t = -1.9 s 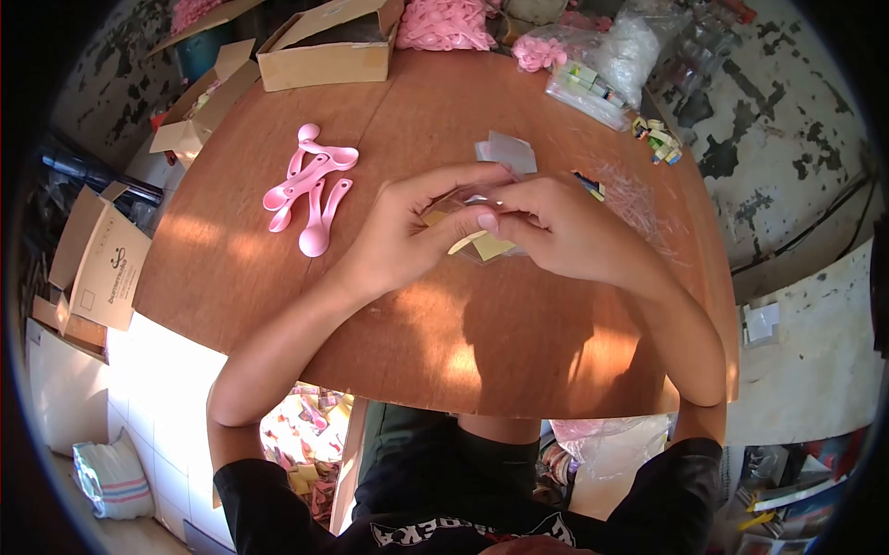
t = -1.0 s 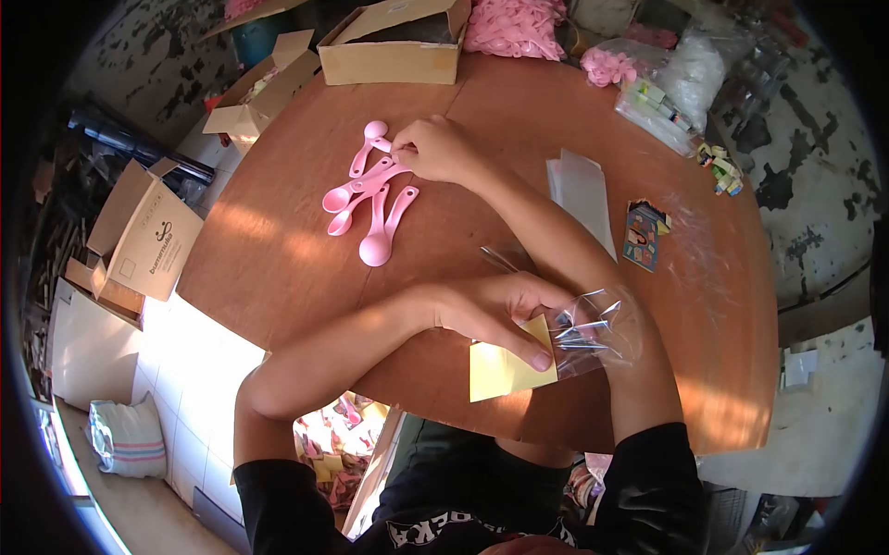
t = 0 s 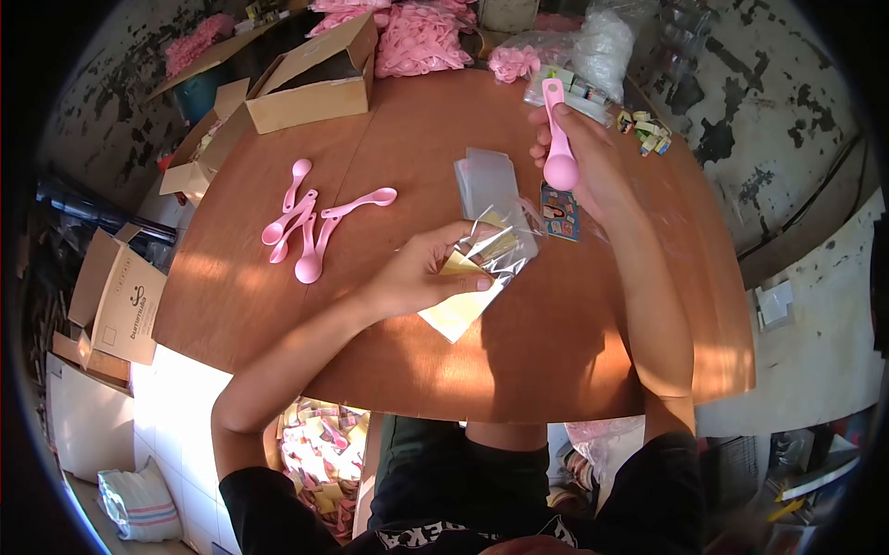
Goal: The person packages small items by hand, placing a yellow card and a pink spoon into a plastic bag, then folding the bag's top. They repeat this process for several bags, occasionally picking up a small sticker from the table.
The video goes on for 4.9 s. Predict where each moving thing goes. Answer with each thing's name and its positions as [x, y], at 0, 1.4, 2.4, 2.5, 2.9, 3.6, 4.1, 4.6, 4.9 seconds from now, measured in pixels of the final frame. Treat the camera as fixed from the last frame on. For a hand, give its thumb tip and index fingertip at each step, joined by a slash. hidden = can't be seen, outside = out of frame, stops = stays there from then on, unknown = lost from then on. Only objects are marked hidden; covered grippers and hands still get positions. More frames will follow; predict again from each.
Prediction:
clear plastic bag with yellow card: [469, 284] [483, 275] [498, 366] [497, 368] [512, 379] [487, 342] [507, 333] [522, 308] [511, 336]
pink measuring spoon: [558, 136] [496, 228] [522, 374] [520, 373] [531, 380] [498, 367] [515, 346] [541, 313] [529, 332]
left hand: [491, 289]/[502, 237] [504, 268]/[486, 187] [492, 310]/[507, 291] [493, 317]/[505, 293] [500, 348]/[514, 335] [446, 332]/[432, 306] [484, 300]/[479, 282] [484, 326]/[431, 248] [520, 345]/[509, 277]
right hand: [553, 110]/[531, 117] [518, 179]/[518, 147] [536, 298]/[534, 291] [534, 307]/[532, 296] [558, 334]/[562, 328] [680, 194]/[670, 177] [559, 302]/[553, 258] [547, 260]/[542, 246] [555, 273]/[539, 234]

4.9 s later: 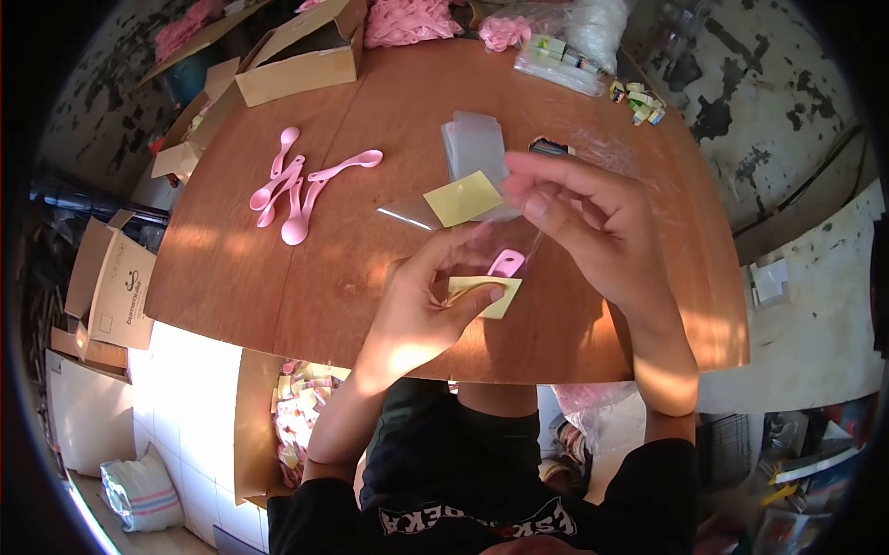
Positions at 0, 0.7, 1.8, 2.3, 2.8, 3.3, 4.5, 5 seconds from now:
clear plastic bag with yellow card: [489, 282] [490, 297] [482, 313] [479, 315] [476, 313] [384, 427] hidden hidden
pink measuring spoon: [503, 269] [501, 283] [495, 289] [494, 290] [493, 287] [394, 408] hidden hidden
clear plastic bag with yellow card: [456, 201] [456, 201] [456, 201] [456, 201] [456, 201] [456, 201] [479, 208] [469, 210]
left hand: [500, 294]/[488, 225] [480, 293]/[471, 245] [438, 281]/[456, 276] [452, 288]/[453, 270] [451, 281]/[448, 252] [368, 423]/[368, 394] [451, 231]/[454, 175] [447, 234]/[451, 180]
right hand: [530, 211]/[514, 175] [521, 268]/[511, 256] [528, 283]/[512, 284] [521, 293]/[511, 285] [501, 305]/[506, 282] [564, 417]/[564, 383] [503, 230]/[504, 204] [502, 211]/[499, 188]

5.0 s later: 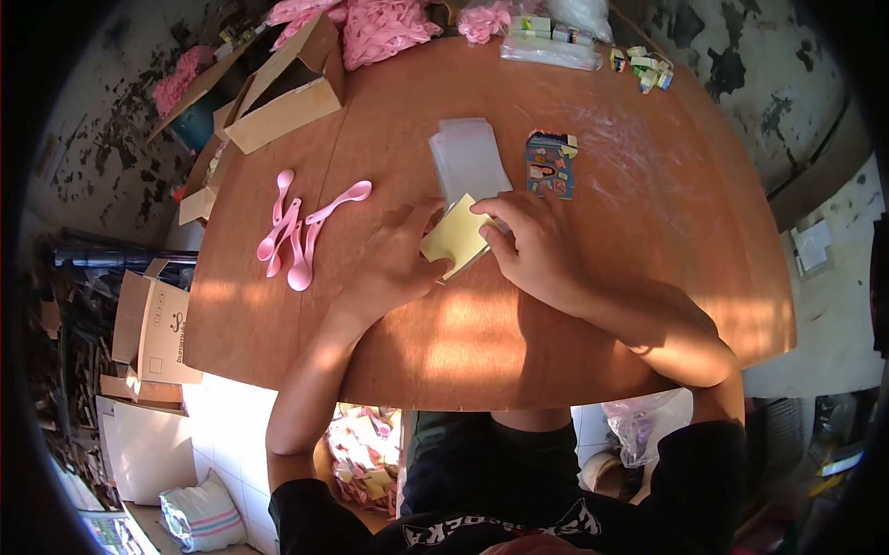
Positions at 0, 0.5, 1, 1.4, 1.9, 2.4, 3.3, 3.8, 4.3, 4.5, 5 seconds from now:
clear plastic bag with yellow card: [454, 237] [442, 248] [421, 273] [415, 272] [419, 262] [434, 263] [428, 268] [432, 271] [431, 273] [423, 267] [412, 269]
pink measuring spoon: [339, 200] [339, 200] [339, 200] [339, 200] [343, 189] [516, 80] [450, 144] [449, 145] [440, 159] [427, 168] [407, 196]
left hand: [441, 263]/[435, 204] [448, 242]/[445, 208] [444, 237]/[440, 194] [435, 255]/[434, 204] [435, 243]/[437, 200] [454, 244]/[456, 207] [453, 250]/[453, 215] [447, 242]/[456, 214] [438, 232]/[452, 216] [433, 226]/[446, 204] [396, 207]/[424, 176]
right hand: [493, 230]/[484, 205] [483, 234]/[480, 216] [451, 258]/[438, 240] [421, 142]/[416, 137] [350, 190]/[347, 184] [525, 54]/[544, 9] [453, 115]/[462, 67] [447, 117]/[463, 76] [443, 136]/[447, 88] [429, 145]/[433, 103] [410, 169]/[406, 135]

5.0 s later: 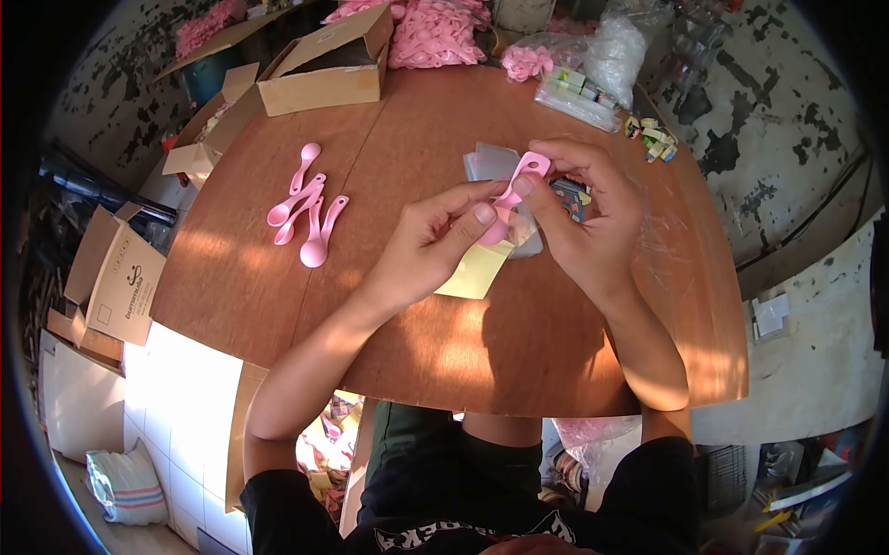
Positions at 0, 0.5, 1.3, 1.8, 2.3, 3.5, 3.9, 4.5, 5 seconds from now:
clear plastic bag with yellow card: [476, 264] [480, 257] [532, 290] [505, 337] [513, 333] [513, 337] [510, 346] [507, 358] [506, 356]
pink measuring spoon: [510, 198] [501, 204] [541, 295] [507, 321] [525, 327] [533, 327] [528, 331] stops
left hand: [489, 205]/[508, 187] [482, 201]/[507, 203] [518, 286]/[527, 249] [467, 304]/[470, 271] [506, 302]/[513, 294] [525, 352]/[508, 285] [487, 317]/[493, 300] [482, 321]/[490, 306] [471, 319]/[490, 312]
right hand: [525, 177]/[534, 150] [515, 189]/[527, 165] [569, 260]/[567, 249] [750, 180]/[738, 172] [579, 291]/[567, 257] [551, 325]/[553, 291] [543, 318]/[532, 307] [548, 327]/[537, 322] [552, 330]/[537, 327]

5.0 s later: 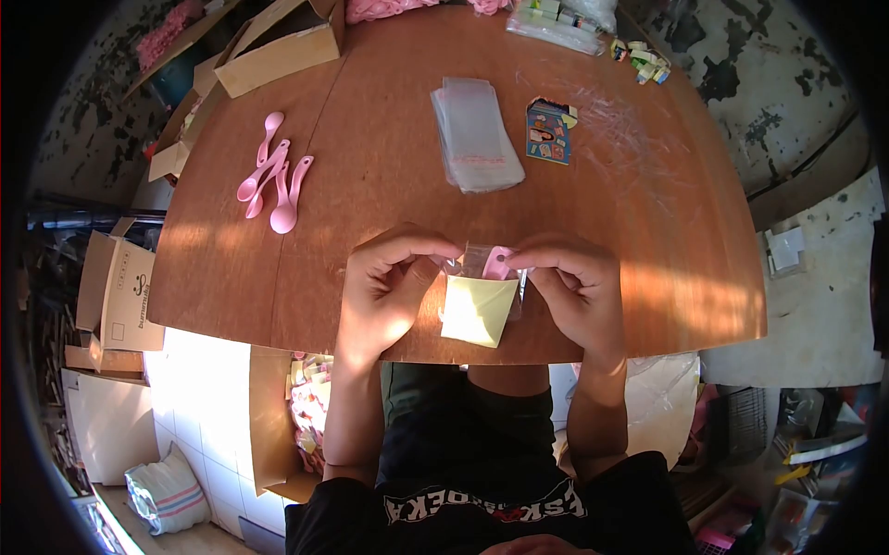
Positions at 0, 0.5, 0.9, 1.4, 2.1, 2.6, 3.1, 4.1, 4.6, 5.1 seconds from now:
clear plastic bag with yellow card: [481, 298] [476, 296] [448, 408] hidden hidden hidden hidden hidden hidden hidden
pink measuring spoon: [496, 266] [495, 267] [463, 392] hidden hidden hidden hidden hidden hidden hidden
clear plastic bag: hidden hidden hidden hidden [474, 141] [474, 141] [471, 148] [426, 174] [471, 228] [450, 236]
yellow card with blue printed front: hidden hidden hidden [548, 134] [548, 134] [548, 134] [548, 134] [543, 310] [576, 212] [504, 213]
left hand: [436, 260]/[456, 250] [443, 257]/[449, 235] [435, 423]/[439, 382] [406, 440]/[419, 402] [437, 182]/[454, 161] [436, 177]/[449, 158] [425, 184]/[450, 158] [426, 178]/[442, 173] [456, 227]/[468, 213] [464, 237]/[474, 236]
right hand: [534, 265]/[512, 262] [504, 288]/[508, 263] [528, 388]/[521, 345] [507, 214]/[501, 172] [491, 188]/[493, 149] [492, 179]/[490, 147] [506, 161]/[501, 136] [554, 375]/[546, 344] [615, 203]/[618, 186] [503, 182]/[506, 160]

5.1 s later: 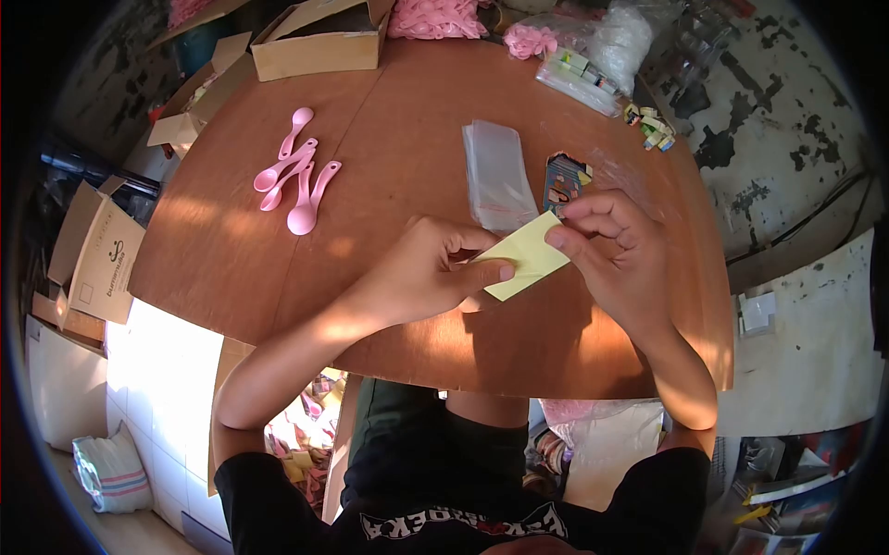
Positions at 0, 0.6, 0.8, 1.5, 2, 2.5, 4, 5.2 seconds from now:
pink measuring spoon: [315, 197] [315, 197] [315, 197] [328, 199] [437, 171] [553, 241] [535, 324] [545, 303]
clear plastic bag: [479, 271] [521, 275] [488, 291] [389, 289] [400, 283] [483, 303] [526, 328] [531, 285]
yellow card with blue printed front: [525, 257] [505, 287] [482, 322] [407, 344] [409, 337] [467, 342] [489, 358] [499, 340]
left hand: [505, 275]/[509, 275] [535, 274]/[546, 236] [517, 316]/[515, 238] [402, 313]/[384, 266] [415, 305]/[398, 250] [514, 319]/[499, 254] [528, 313]/[536, 294] [514, 274]/[530, 241]
right hand: [553, 234]/[556, 214] [546, 290]/[523, 279] [524, 287]/[502, 280] [356, 178]/[351, 173] [467, 161]/[463, 158] [599, 200]/[594, 180] [571, 303]/[576, 287] [602, 273]/[605, 227]

